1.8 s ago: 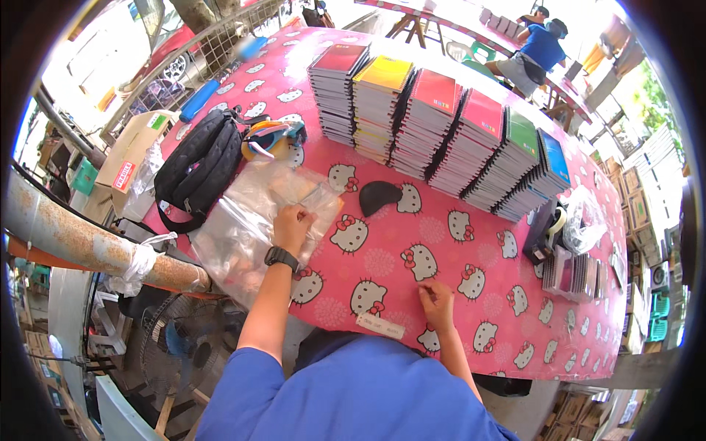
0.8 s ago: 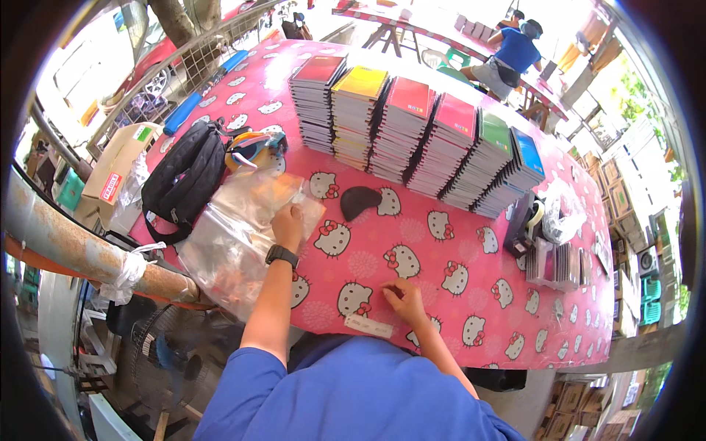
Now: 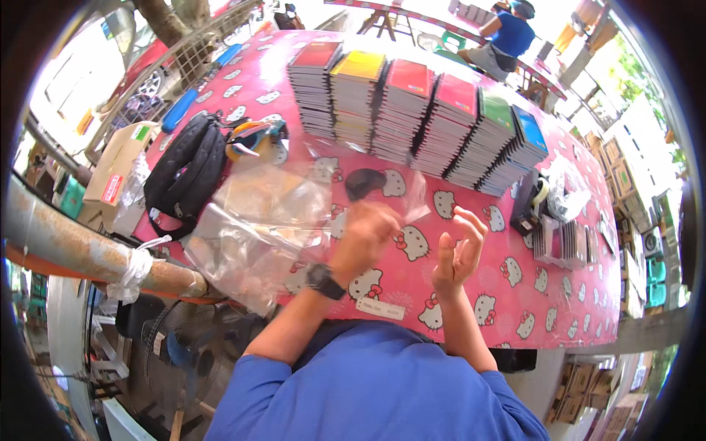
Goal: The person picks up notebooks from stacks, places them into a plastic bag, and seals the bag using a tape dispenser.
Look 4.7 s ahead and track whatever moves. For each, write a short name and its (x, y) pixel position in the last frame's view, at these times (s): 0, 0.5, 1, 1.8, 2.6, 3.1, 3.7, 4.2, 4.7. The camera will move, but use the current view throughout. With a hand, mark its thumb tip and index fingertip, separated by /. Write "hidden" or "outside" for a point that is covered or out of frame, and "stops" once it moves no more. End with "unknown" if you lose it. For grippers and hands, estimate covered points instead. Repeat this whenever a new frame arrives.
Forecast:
clear plastic wrapping sheet: (359, 204) (385, 244) (374, 242) (381, 235) (377, 224) stops
black curved weight: (364, 183) (364, 183) (374, 178) (262, 202) stops
purple spiral notebook: (316, 54) (316, 54) (316, 54) (316, 54) (314, 48) (294, 48) (294, 48) (326, 48) (326, 47)
left hand: (394, 230)/(395, 228) (324, 240)/(309, 214) (372, 196)/(368, 163) (389, 266)/(390, 235) (322, 240)/(317, 222) (264, 198)/(220, 179) (263, 200)/(250, 185) (269, 237)/(261, 226) (284, 239)/(278, 226)
right hand: (444, 232)/(455, 222) (437, 280)/(449, 257) (382, 280)/(389, 245) (431, 207)/(436, 188) (285, 75)/(286, 66) (269, 97)/(265, 93) (284, 49)/(280, 45) (297, 71)/(301, 67) (301, 69)/(306, 67)

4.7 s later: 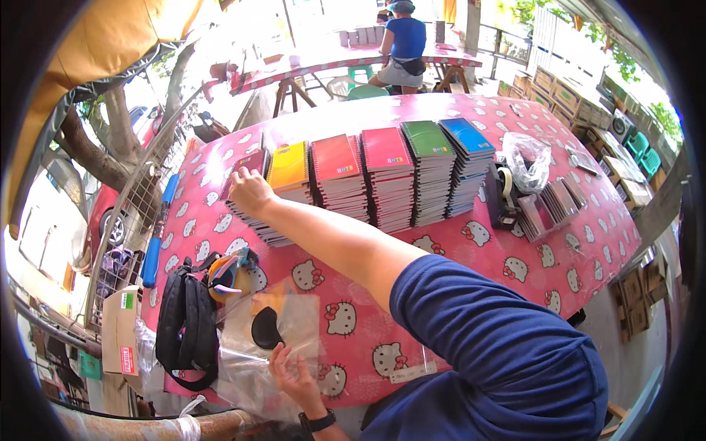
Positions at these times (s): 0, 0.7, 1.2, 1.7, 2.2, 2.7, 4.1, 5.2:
purple spiral notebook: (247, 168) (246, 171) (280, 331) (312, 313) hidden hidden hidden hidden
yellow spiral notebook: (288, 165) (288, 165) (288, 165) (303, 270) (407, 321) (401, 323) (408, 347) (409, 351)
red spiral notebook: (334, 157) (334, 157) (334, 157) (334, 157) (338, 157) (349, 180) hidden hidden
left hand: (299, 357)/(289, 349) (310, 360)/(299, 351) (290, 338)/(276, 322) (308, 317)/(312, 297) (404, 318)/(394, 311) (391, 320)/(389, 310) (374, 304)/(395, 303) (404, 322)/(395, 313)
right hand: (237, 195)/(240, 189) (241, 194)/(241, 191) (262, 307)/(258, 297) (337, 259)/(340, 234) (363, 175)/(363, 163) (387, 161)/(383, 154) (437, 331)/(430, 326) (398, 164)/(390, 148)

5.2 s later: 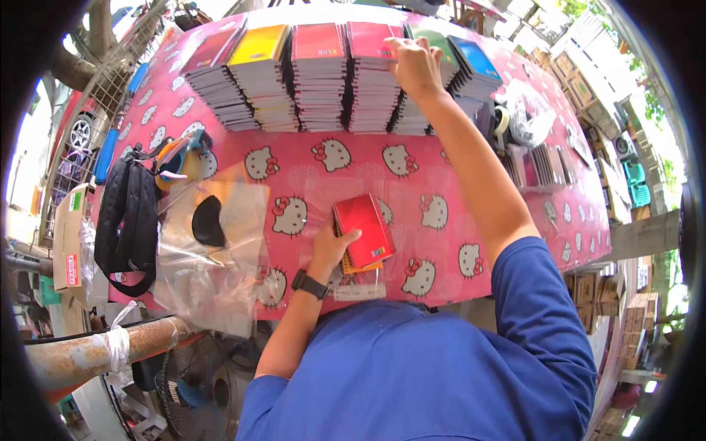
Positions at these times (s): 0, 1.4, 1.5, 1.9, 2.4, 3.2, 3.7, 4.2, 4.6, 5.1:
purple spiral notebook: hidden hidden hidden hidden hidden hidden hidden hidden (365, 208) (376, 230)
red spiral notebook: (363, 229) (390, 233) (388, 235) (391, 236) hidden hidden hidden hidden hidden hidden
pink spiral notebook: (373, 40) (367, 190) (362, 191) (350, 193) (363, 191) (368, 188) hidden hidden hidden hidden
green spiral notebook: (437, 46) (433, 44) (423, 50) (395, 198) (366, 233) (345, 212) hidden hidden hidden hidden
blue spiral notebook: (474, 58) (474, 58) (474, 58) (474, 58) (475, 56) (373, 239) (380, 240) (375, 231) stops
left hand: (360, 233)/(351, 221) (358, 225)/(352, 218) (355, 224)/(349, 214) (347, 215)/(344, 213) (361, 227)/(352, 218) (365, 232)/(351, 212) (369, 250)/(361, 204) (369, 239)/(359, 207) (359, 231)/(350, 212) (367, 246)/(362, 235)
right hand: (390, 61)/(386, 43) (437, 65)/(433, 56) (446, 61)/(443, 50) (419, 202)/(425, 189) (478, 80)/(485, 64) (369, 212)/(390, 180) (375, 247)/(387, 203) (369, 241)/(380, 204) (395, 258)/(397, 207) (400, 260)/(398, 214)

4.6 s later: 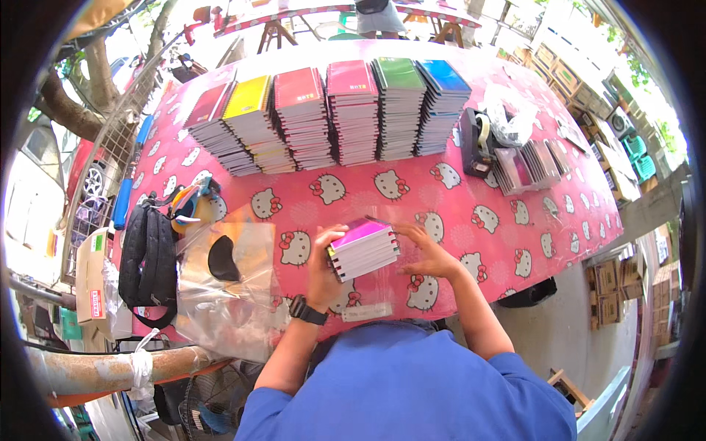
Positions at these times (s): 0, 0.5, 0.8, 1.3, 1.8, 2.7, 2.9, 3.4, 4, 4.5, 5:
purple spiral notebook: (359, 233) (368, 250) hidden hidden hidden hidden hidden hidden hidden hidden hidden
blue spiral notebook: (374, 253) (374, 251) (374, 249) (366, 256) (357, 259) (338, 258) (287, 244) (284, 250) (306, 252) (344, 253) (362, 259)
green spiral notebook: (398, 74) (398, 74) (398, 74) (398, 74) (398, 74) (415, 88) (389, 218) (357, 255) (356, 259) hidden hidden
blue spiral notebook: (442, 75) (442, 75) (442, 75) (442, 75) (442, 75) (442, 75) (442, 75) (442, 75) (440, 74) (377, 267) (381, 241)
left hand: (356, 254)/(344, 237) (363, 267)/(354, 256) (372, 256)/(355, 233) (361, 253)/(358, 248) (354, 258)/(356, 254) (326, 257)/(314, 247) (268, 248)/(267, 242) (263, 255)/(261, 250) (289, 256)/(284, 247) (323, 253)/(317, 245) (349, 259)/(334, 241)
right hand: (397, 277)/(393, 229) (405, 279)/(397, 236) (388, 257)/(387, 223) (409, 107)/(414, 91) (390, 216)/(393, 216) (438, 88)/(440, 81) (395, 191)/(388, 176) (380, 273)/(393, 257) (461, 93)/(461, 84) (366, 223)/(363, 211) (367, 259)/(386, 242)

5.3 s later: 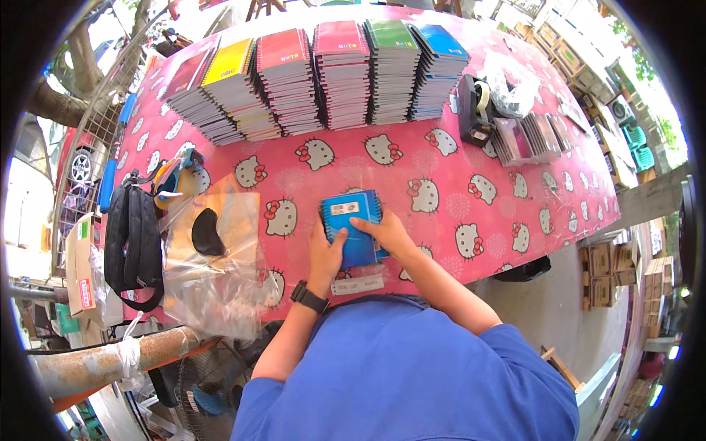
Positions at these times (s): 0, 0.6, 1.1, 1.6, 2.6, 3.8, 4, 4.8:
clear plastic wrapping sheet: (353, 219) (353, 219) (353, 219) (353, 219) (375, 227) (354, 220) stops
blue spiral notebook: (352, 229) (355, 251) (361, 259) (361, 242) (360, 213) (358, 215) (363, 215) (358, 219)
left hand: (342, 231)/(326, 211) (358, 261)/(340, 219) (358, 264)/(334, 215) (352, 259)/(335, 217) (343, 212)/(338, 192) (336, 211)/(342, 204) (339, 214)/(340, 202) (341, 216)/(325, 201)
right hand: (353, 226)/(371, 210) (365, 260)/(371, 203) (372, 264)/(366, 206) (356, 258)/(361, 208) (412, 232)/(411, 218) (364, 215)/(379, 197) (368, 212)/(390, 188) (361, 219)/(364, 190)

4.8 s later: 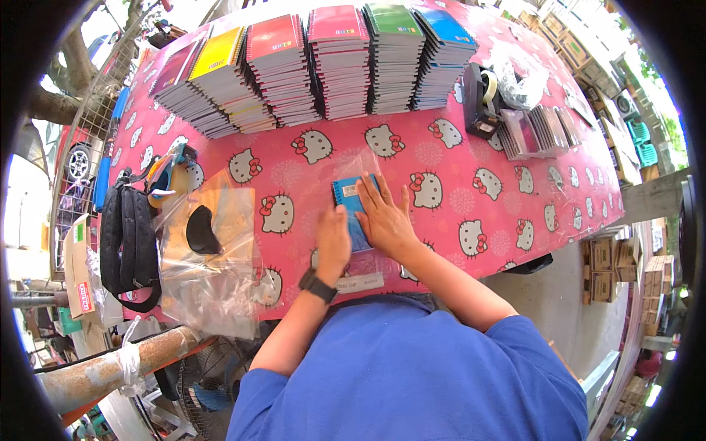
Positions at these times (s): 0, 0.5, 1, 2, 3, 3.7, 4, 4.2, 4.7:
clear plastic wrapping sheet: (355, 217) (344, 219) (354, 215) (362, 212) (362, 214) (367, 215) (368, 211) (369, 220) (367, 212)
blue spiral notebook: (357, 213) (360, 211) (364, 211) (362, 209) (366, 213) (368, 213) (368, 208) (363, 203) (370, 234)
piece of clear tape: hidden hidden hidden hidden (486, 128) (362, 196) hidden hidden hidden
left hand: (340, 210)/(322, 194) (314, 234)/(308, 221) (337, 222)/(332, 204) (369, 227)/(359, 186) (370, 231)/(357, 187) (371, 229)/(360, 184) (346, 224)/(328, 191) (336, 254)/(333, 213) (364, 244)/(337, 189)
right hand: (361, 213)/(363, 182) (353, 212)/(351, 195) (348, 199)/(359, 198) (361, 249)/(361, 175) (490, 129)/(499, 125) (358, 213)/(377, 188) (401, 224)/(403, 205) (404, 235)/(397, 204) (367, 243)/(372, 188)

